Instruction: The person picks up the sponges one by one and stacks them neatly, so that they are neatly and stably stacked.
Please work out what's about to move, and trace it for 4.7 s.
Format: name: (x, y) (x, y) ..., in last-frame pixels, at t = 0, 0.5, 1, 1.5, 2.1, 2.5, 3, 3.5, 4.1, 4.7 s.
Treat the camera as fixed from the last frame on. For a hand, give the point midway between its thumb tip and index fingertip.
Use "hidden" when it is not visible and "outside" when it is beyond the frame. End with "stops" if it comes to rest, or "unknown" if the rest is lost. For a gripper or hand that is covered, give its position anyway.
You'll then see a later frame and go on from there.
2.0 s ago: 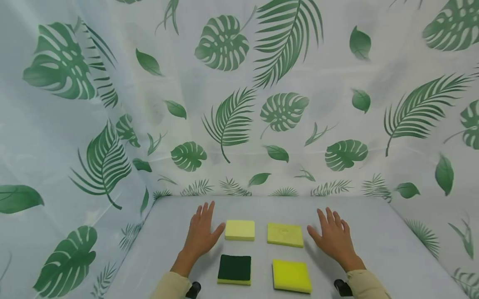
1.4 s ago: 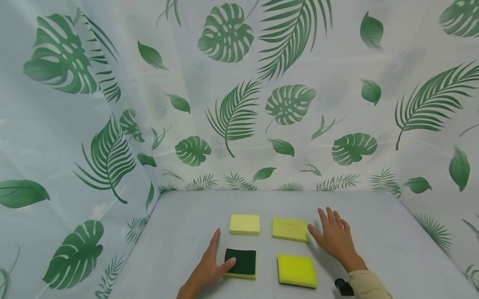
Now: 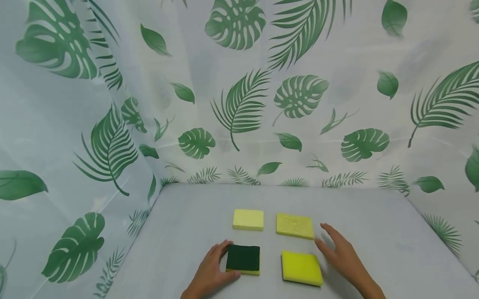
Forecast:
bright yellow sponge with dark scouring underside: (302, 268) (302, 268) (302, 268) (302, 266) (300, 259) (287, 250) (267, 247) (251, 250) (244, 252) (245, 252)
right hand: (324, 230) (318, 255) (317, 265) (318, 265) (316, 257) (304, 248) (284, 245) (268, 246) (262, 249) (262, 250)

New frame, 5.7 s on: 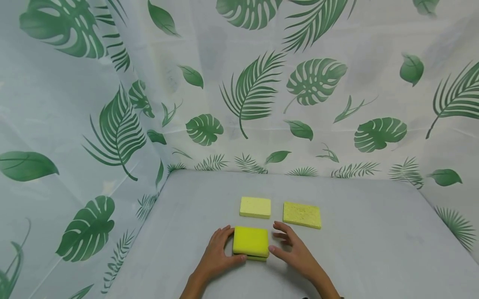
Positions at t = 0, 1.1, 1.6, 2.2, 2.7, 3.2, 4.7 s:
right hand: (278, 231) (301, 218) (314, 217) (323, 218) stops

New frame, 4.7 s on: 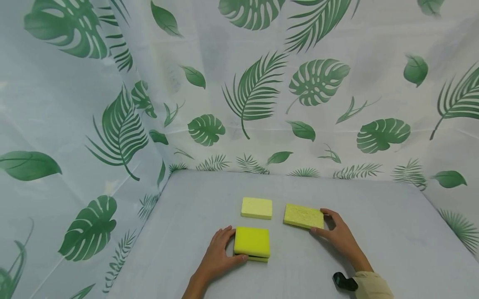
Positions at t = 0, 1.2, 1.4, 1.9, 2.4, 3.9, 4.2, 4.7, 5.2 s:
textured yellow cellulose sponge: (304, 217) (294, 214) (289, 215) (274, 223) (261, 231) (253, 237) stops
right hand: (323, 218) (314, 215) (309, 215) (294, 223) (282, 231) (273, 237) (273, 235) (285, 223) (299, 218)

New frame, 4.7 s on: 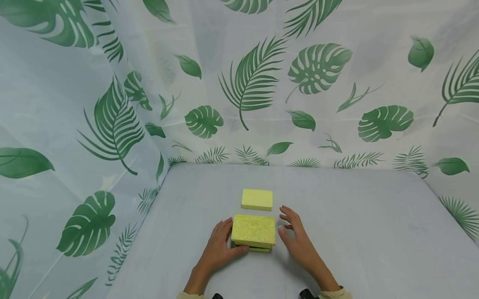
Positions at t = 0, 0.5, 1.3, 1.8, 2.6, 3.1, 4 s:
right hand: (286, 215) (299, 209) (302, 205) (292, 203) (281, 199) (275, 198) (274, 198)

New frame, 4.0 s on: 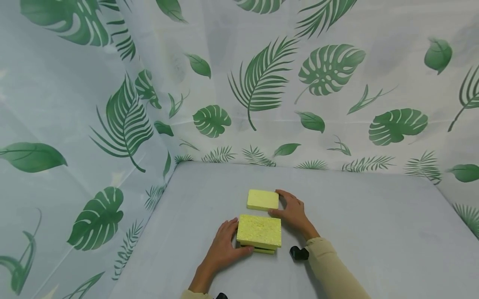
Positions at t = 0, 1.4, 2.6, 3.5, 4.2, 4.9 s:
smooth pale yellow sponge: (263, 200) (266, 196) (263, 212) (259, 224) stops
right hand: (280, 200) (285, 196) (282, 213) (279, 224) stops

